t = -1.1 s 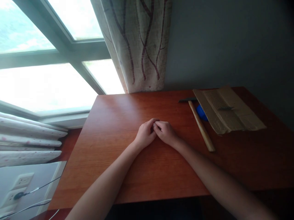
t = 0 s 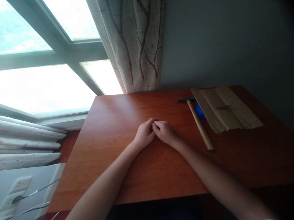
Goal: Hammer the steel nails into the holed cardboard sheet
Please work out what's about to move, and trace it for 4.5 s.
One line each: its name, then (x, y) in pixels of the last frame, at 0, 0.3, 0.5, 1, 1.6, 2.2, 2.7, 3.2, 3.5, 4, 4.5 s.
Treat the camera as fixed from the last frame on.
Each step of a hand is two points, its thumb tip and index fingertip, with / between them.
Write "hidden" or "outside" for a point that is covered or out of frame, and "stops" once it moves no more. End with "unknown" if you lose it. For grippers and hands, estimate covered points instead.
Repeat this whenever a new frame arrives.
left hand: (154, 130)/(159, 123) (154, 130)/(159, 123) (154, 130)/(159, 123) (154, 130)/(159, 123) (154, 130)/(158, 122) (154, 130)/(159, 122) (154, 130)/(159, 122) (154, 130)/(158, 123) (154, 130)/(159, 123) (154, 131)/(159, 123) (158, 139)/(165, 128)
right hand: (153, 125)/(155, 131) (152, 125)/(155, 131) (153, 125)/(155, 131) (152, 125)/(155, 131) (152, 125)/(155, 131) (153, 125)/(155, 131) (153, 125)/(155, 131) (153, 125)/(155, 131) (153, 125)/(155, 131) (154, 126)/(155, 132) (159, 134)/(157, 138)

